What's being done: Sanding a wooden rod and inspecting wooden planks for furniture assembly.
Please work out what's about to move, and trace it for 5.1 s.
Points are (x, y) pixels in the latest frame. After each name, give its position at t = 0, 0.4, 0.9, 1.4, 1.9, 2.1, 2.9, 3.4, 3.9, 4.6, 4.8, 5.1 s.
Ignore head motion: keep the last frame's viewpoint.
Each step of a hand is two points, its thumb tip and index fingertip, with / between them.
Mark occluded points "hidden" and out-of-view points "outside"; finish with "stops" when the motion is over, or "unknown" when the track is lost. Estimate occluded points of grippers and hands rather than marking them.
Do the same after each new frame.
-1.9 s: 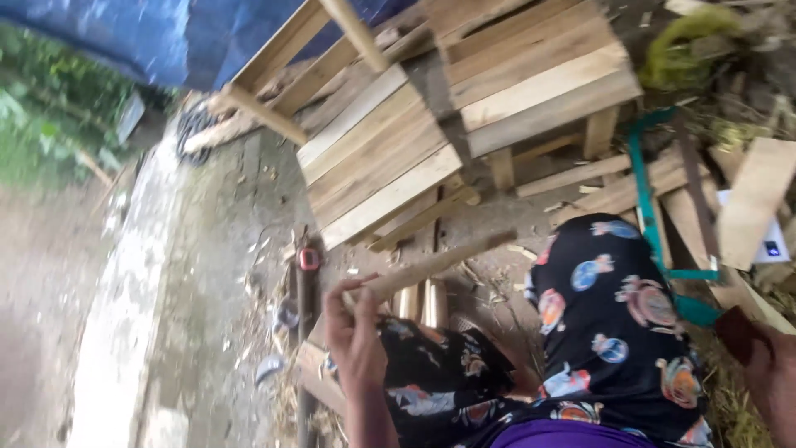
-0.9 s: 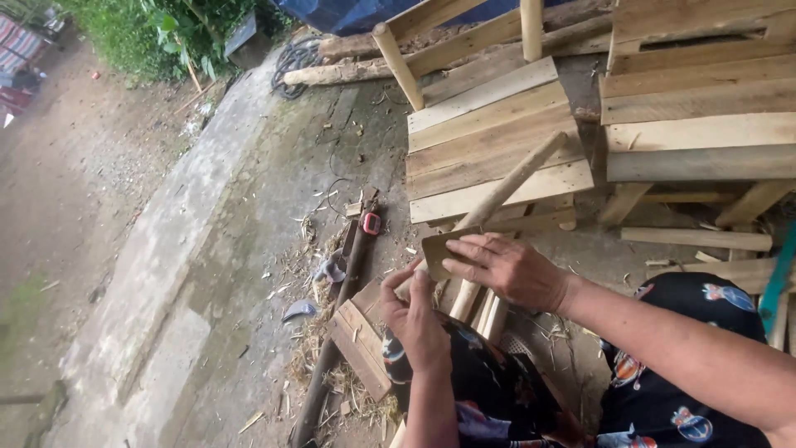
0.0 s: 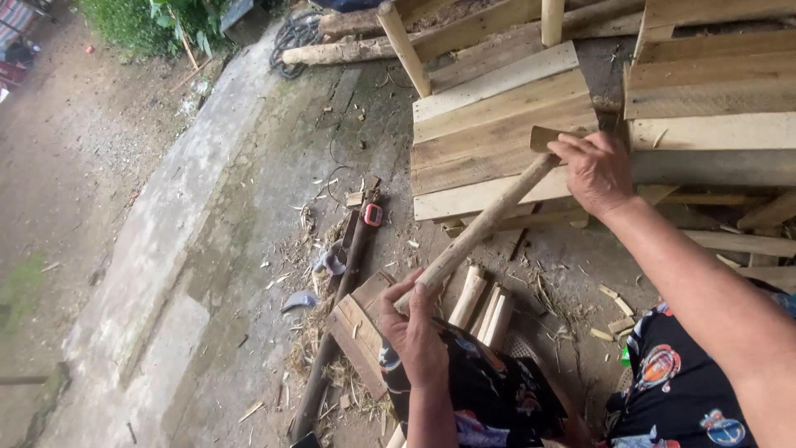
round wooden rod: (486, 221) (495, 225) (508, 220) (508, 221) (510, 221) (509, 223) (517, 228) (525, 230) (531, 234) (539, 235) stops
dark red sandpaper piece: (555, 141) (556, 146) (501, 214) (584, 123) (545, 161) (483, 260) (570, 146) (555, 164) (552, 169) (597, 125) (592, 127) (621, 106)
left hand: (417, 290)/(415, 287) (422, 303)/(415, 270) (445, 304)/(437, 282) (443, 306)/(436, 283) (451, 301)/(433, 271) (449, 300)/(438, 275) (457, 312)/(441, 279) (475, 321)/(453, 284) (483, 318)/(462, 288) (487, 328)/(468, 297) (489, 328)/(471, 298) (491, 330)/(475, 298)
right hand: (571, 153)/(551, 143) (563, 162)/(555, 147) (510, 211)/(505, 238) (596, 132)/(595, 119) (560, 163)/(548, 161) (513, 259)/(487, 256) (583, 159)/(566, 153) (580, 162)/(554, 168) (577, 160)/(570, 186) (582, 156)/(588, 151) (584, 154)/(585, 155) (618, 113)/(620, 144)

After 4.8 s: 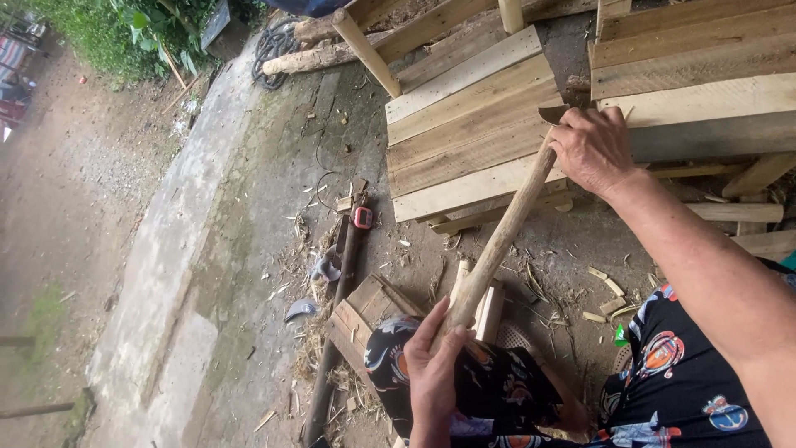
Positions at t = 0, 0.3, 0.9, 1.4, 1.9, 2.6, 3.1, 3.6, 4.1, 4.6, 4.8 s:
dark red sandpaper piece: (555, 115) (578, 91) (553, 109) (635, 50) (644, 103) stops
left hand: (463, 328)/(447, 298) (464, 330)/(451, 298) (472, 333)/(456, 303) (472, 332)/(457, 302) (462, 335)/(459, 304) (468, 333)/(462, 305) (480, 338)/(464, 305) (481, 338)/(467, 308) (484, 343)/(472, 311) (484, 339)/(470, 308) (482, 336)/(467, 305)
right hand: (554, 141)/(556, 142) (580, 97)/(585, 128) (553, 134)/(565, 136) (635, 68)/(636, 88) (654, 112)/(677, 86) (548, 145)/(551, 153) (523, 208)/(526, 209) (536, 197)/(532, 192) (565, 130)/(573, 129) (574, 114)/(573, 129) (527, 215)/(518, 204)

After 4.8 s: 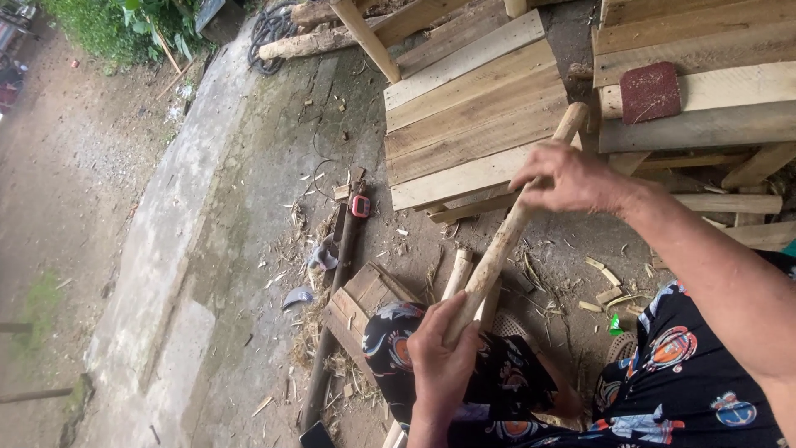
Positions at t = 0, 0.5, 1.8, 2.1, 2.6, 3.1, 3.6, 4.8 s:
round wooden rod: (514, 225) (514, 225) (497, 220) (503, 214) (509, 208) (525, 198) (515, 151) (490, 174)
left hand: (478, 322)/(464, 291) (471, 320)/(464, 292) (458, 304)/(454, 282) (461, 305)/(451, 283) (475, 315)/(455, 279) (504, 304)/(503, 296) (495, 234)/(497, 226) (477, 254)/(477, 243)
right hand: (525, 203)/(517, 192) (512, 239)/(499, 226) (486, 251)/(476, 242) (516, 166)/(526, 178) (537, 154)/(540, 167) (544, 130)/(551, 140) (622, 109)/(648, 84) (535, 112)/(534, 114)

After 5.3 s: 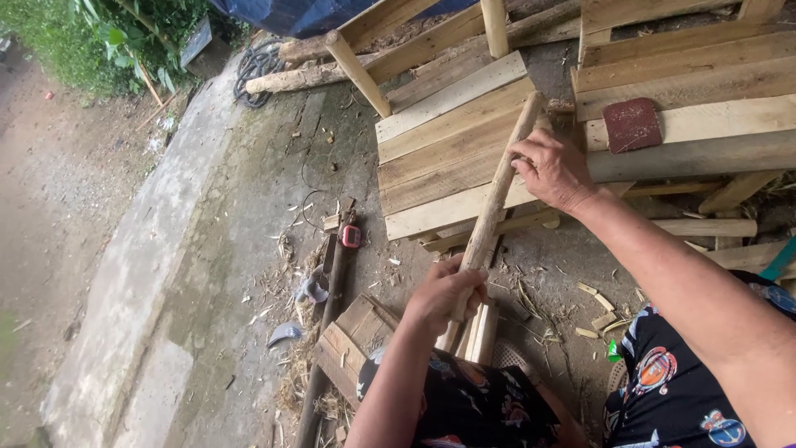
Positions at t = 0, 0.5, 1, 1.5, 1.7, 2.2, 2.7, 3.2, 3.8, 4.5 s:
round wooden rod: (491, 207) (493, 204) (492, 204) (492, 207) (491, 204) (490, 201) (492, 202) (490, 208) (490, 215) (469, 223)
left hand: (484, 278)/(483, 274) (483, 275)/(480, 274) (481, 272)/(478, 274) (482, 274)/(481, 272) (481, 269)/(483, 267) (474, 264)/(483, 259) (476, 266)/(484, 261) (473, 269)/(479, 264) (473, 278)/(481, 264) (482, 243)/(477, 224)
right hand: (515, 162)/(511, 153) (542, 138)/(541, 143) (521, 159)/(521, 157) (507, 159)/(506, 167) (510, 184)/(512, 187) (502, 209)/(510, 213) (507, 207)/(514, 212) (532, 194)/(535, 206) (529, 171)/(528, 186) (516, 168)/(505, 198)

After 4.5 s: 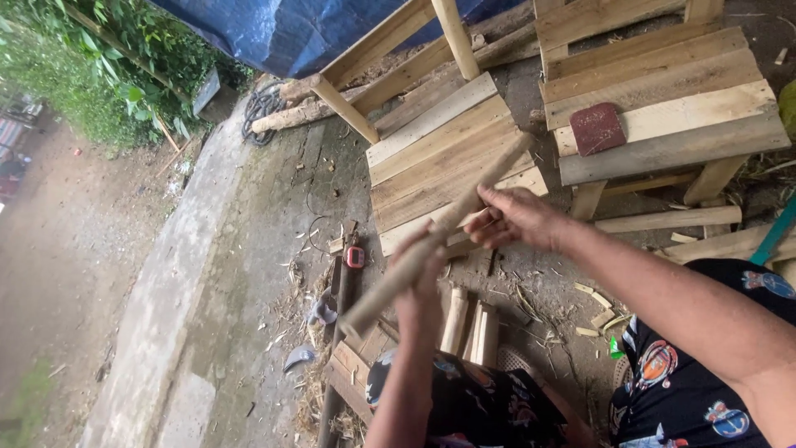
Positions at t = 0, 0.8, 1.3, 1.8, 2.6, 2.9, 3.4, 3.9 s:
round wooden rod: (439, 233) (423, 213) (418, 214) (416, 217) stops
left hand: (447, 249)/(442, 233) (397, 233)/(385, 218) (398, 233)/(384, 219) (403, 235)/(388, 219) (411, 237)/(394, 221) stops
right hand: (478, 180)/(475, 208) (514, 170)/(510, 169) (516, 159)/(517, 162) (500, 175)/(504, 173) (502, 174)/(506, 173) (507, 167)/(507, 171) (501, 168)/(508, 178) (506, 173)/(511, 179)

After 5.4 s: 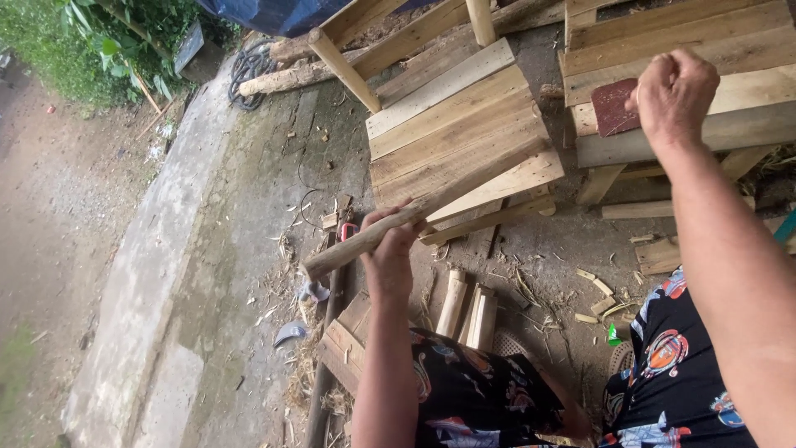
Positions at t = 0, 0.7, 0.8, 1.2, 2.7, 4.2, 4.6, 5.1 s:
dark red sandpaper piece: (617, 107) (605, 99) (591, 90) (456, 167) (474, 153) (493, 133) (504, 128) (507, 127)
left hand: (411, 226)/(401, 218) (360, 226)/(360, 210) (330, 243)/(342, 211) (356, 238)/(370, 225) (397, 263)/(393, 240) (403, 270)/(399, 246) (377, 237)/(366, 238) (390, 244)/(376, 242)
right hand: (667, 59)/(647, 82) (612, 115)/(631, 93) (597, 110)/(605, 80) (478, 182)/(455, 176) (500, 171)/(470, 162) (526, 154)/(492, 147) (532, 150)/(503, 146) (525, 153)/(507, 150)

